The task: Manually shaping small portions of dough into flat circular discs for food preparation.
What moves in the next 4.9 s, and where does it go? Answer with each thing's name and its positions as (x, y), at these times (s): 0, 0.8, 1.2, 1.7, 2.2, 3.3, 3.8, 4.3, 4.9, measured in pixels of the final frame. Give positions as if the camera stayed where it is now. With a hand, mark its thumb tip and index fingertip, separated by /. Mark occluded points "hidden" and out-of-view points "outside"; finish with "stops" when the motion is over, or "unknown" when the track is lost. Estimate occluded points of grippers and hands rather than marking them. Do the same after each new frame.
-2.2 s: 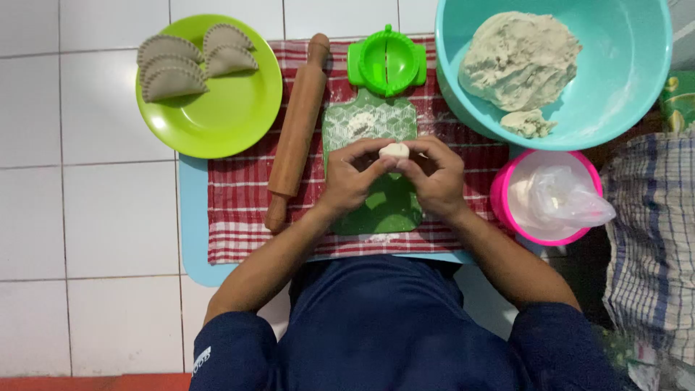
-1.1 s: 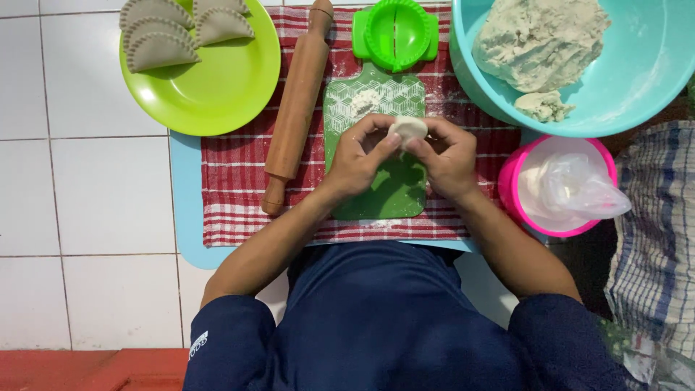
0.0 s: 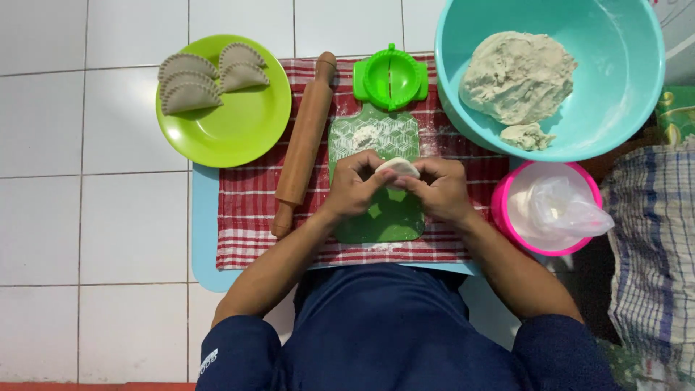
left hand: (394, 168)/(389, 169) (393, 168)/(386, 176) (398, 172)/(398, 166) (394, 169)/(389, 175) (400, 175)/(399, 163) (388, 165)/(382, 178) (387, 160)/(386, 167) (402, 176)/(391, 193) (388, 174)/(382, 206)
right hand: (394, 175)/(404, 178) (401, 170)/(402, 177) (399, 171)/(403, 152) (397, 179)/(403, 185) (408, 166)/(407, 174) (392, 190)/(399, 179) (397, 176)/(402, 181) (405, 172)/(409, 200) (391, 194)/(399, 204)

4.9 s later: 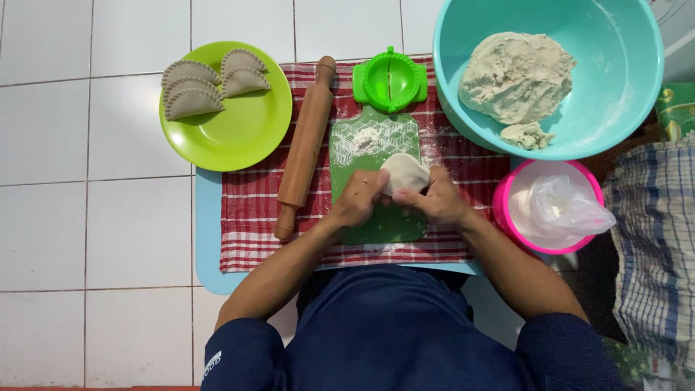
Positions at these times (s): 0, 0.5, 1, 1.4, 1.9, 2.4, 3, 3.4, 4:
left hand: (388, 174)/(383, 205) (392, 166)/(379, 190) (395, 169)/(384, 180) (399, 180)/(389, 180) (398, 174)/(389, 188) (396, 166)/(399, 161) (388, 165)/(386, 174) (395, 166)/(389, 175) (401, 176)/(392, 179)
right hand: (391, 193)/(399, 202) (401, 177)/(404, 187) (400, 174)/(404, 174) (407, 173)/(408, 181) (408, 168)/(408, 172) (410, 166)/(404, 153) (399, 173)/(401, 181) (409, 167)/(409, 180) (407, 166)/(405, 170)

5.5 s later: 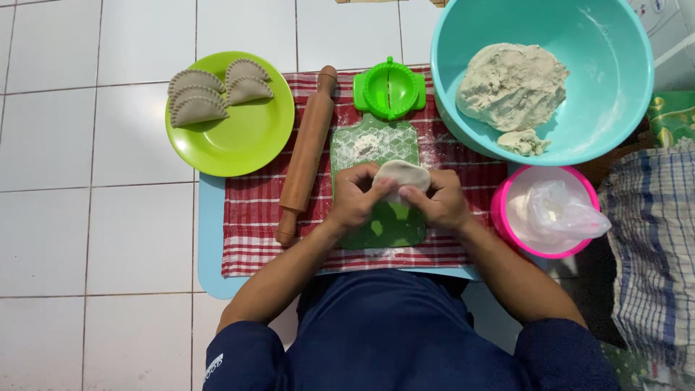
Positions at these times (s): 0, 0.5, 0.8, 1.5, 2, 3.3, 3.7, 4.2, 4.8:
small piece of white dough: (401, 178) (398, 181) (401, 183) (400, 184) (398, 181) (393, 181) (406, 164) (393, 165) (396, 168)
left hand: (394, 178)/(388, 187) (401, 184)/(392, 193) (392, 179)/(374, 206) (393, 171)/(390, 183) (390, 173)/(385, 185) (398, 179)/(386, 185) (396, 147)/(406, 169) (382, 137)/(393, 152) (391, 169)/(387, 152)
right hand: (403, 189)/(409, 197) (405, 188)/(414, 202) (407, 177)/(416, 198) (414, 169)/(408, 188) (406, 174)/(409, 177) (398, 186)/(403, 176) (420, 166)/(422, 167) (410, 161)/(407, 151) (408, 162)/(412, 150)

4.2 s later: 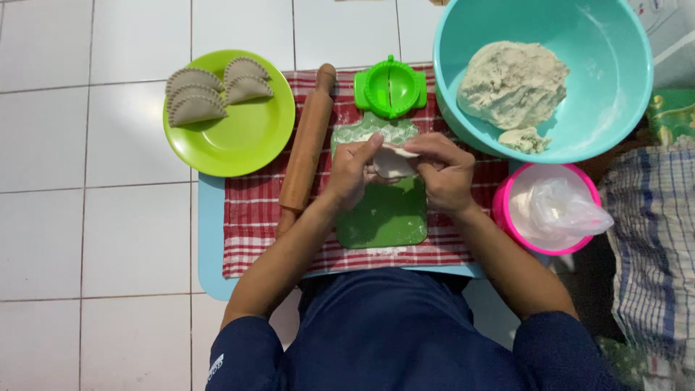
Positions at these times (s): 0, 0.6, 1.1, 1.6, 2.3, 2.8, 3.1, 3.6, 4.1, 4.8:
small piece of white dough: (393, 161) (395, 163) (391, 169) (396, 165) (397, 192) (391, 195) (391, 193) (388, 194) (390, 201) (388, 200)
left hand: (381, 132)/(393, 148) (391, 165)/(386, 147) (388, 174)/(381, 156) (390, 183)/(386, 159) (390, 182)/(400, 170) (403, 207)/(392, 161) (400, 199)/(393, 183) (401, 200)/(396, 180) (402, 209)/(400, 202) (401, 213)/(399, 199)
right hand: (410, 156)/(407, 146) (408, 157)/(412, 145) (397, 171)/(399, 156) (402, 176)/(405, 154) (392, 205)/(389, 171) (391, 202)/(384, 183) (385, 211)/(382, 178) (384, 204)/(383, 180) (391, 207)/(381, 180) (386, 211)/(376, 185)

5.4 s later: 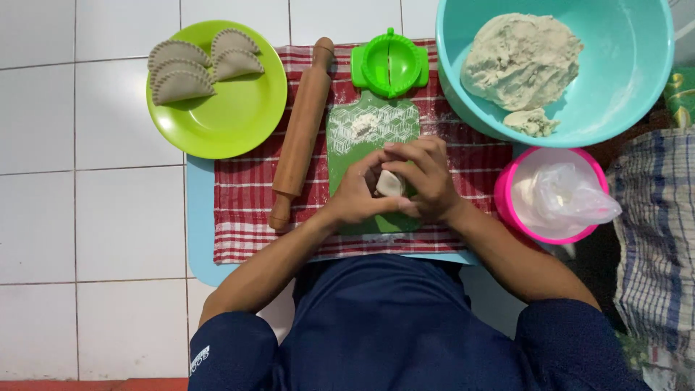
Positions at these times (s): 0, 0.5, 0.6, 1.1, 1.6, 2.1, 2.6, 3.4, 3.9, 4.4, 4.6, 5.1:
small piece of white dough: (390, 184) (387, 179) (387, 180) (392, 178) (392, 184) (397, 187) (399, 186) (391, 189) (381, 168) (384, 180) (384, 183) (362, 179)
left hand: (409, 207)/(404, 165) (401, 187)/(399, 153) (400, 192)/(396, 154) (397, 185)/(396, 162) (399, 190)/(398, 177) (403, 193)/(403, 179) (400, 189)/(401, 174) (397, 188)/(400, 173) (392, 177)/(392, 147) (398, 186)/(398, 171) (397, 193)/(396, 172) (381, 179)/(373, 169)
right hand: (376, 199)/(386, 165) (388, 184)/(389, 162) (385, 190)/(385, 164) (386, 186)/(387, 160) (385, 194)/(382, 169) (392, 196)/(388, 170) (390, 191)/(391, 172) (383, 198)/(381, 176) (379, 190)/(384, 161) (379, 189)/(381, 168) (383, 191)/(379, 173) (381, 198)/(382, 183)

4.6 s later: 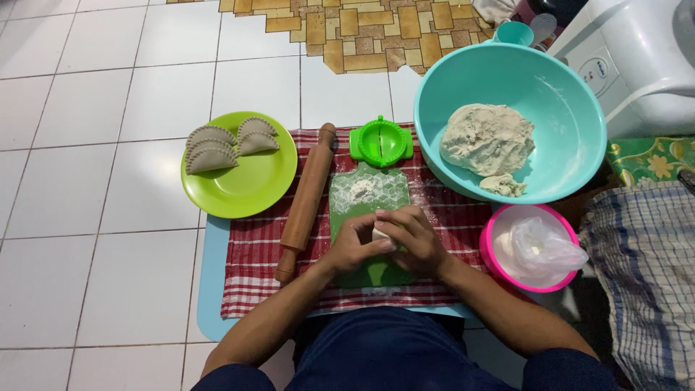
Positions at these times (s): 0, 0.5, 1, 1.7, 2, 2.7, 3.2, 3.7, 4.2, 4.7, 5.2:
small piece of white dough: (381, 236) (362, 233) (361, 233) (374, 237) (387, 219) (372, 238) (352, 230) (355, 227) (356, 233) (355, 230) (385, 235)
left hand: (393, 244)/(391, 227) (379, 233)/(372, 225) (388, 241)/(376, 226) (373, 233)/(380, 207) (384, 222)/(383, 205) (377, 234)/(379, 222) (369, 223)/(364, 218) (357, 211)/(362, 207) (355, 203)/(357, 231) (357, 209)/(367, 216) (395, 247)/(395, 222)
right hand: (380, 242)/(376, 226) (379, 249)/(379, 236) (369, 255)/(373, 228) (375, 247)/(376, 235) (389, 230)/(397, 201) (371, 251)/(374, 235) (355, 271)/(358, 247) (382, 245)/(381, 217) (380, 242)/(379, 217) (374, 246)/(378, 218) (377, 240)/(378, 216)

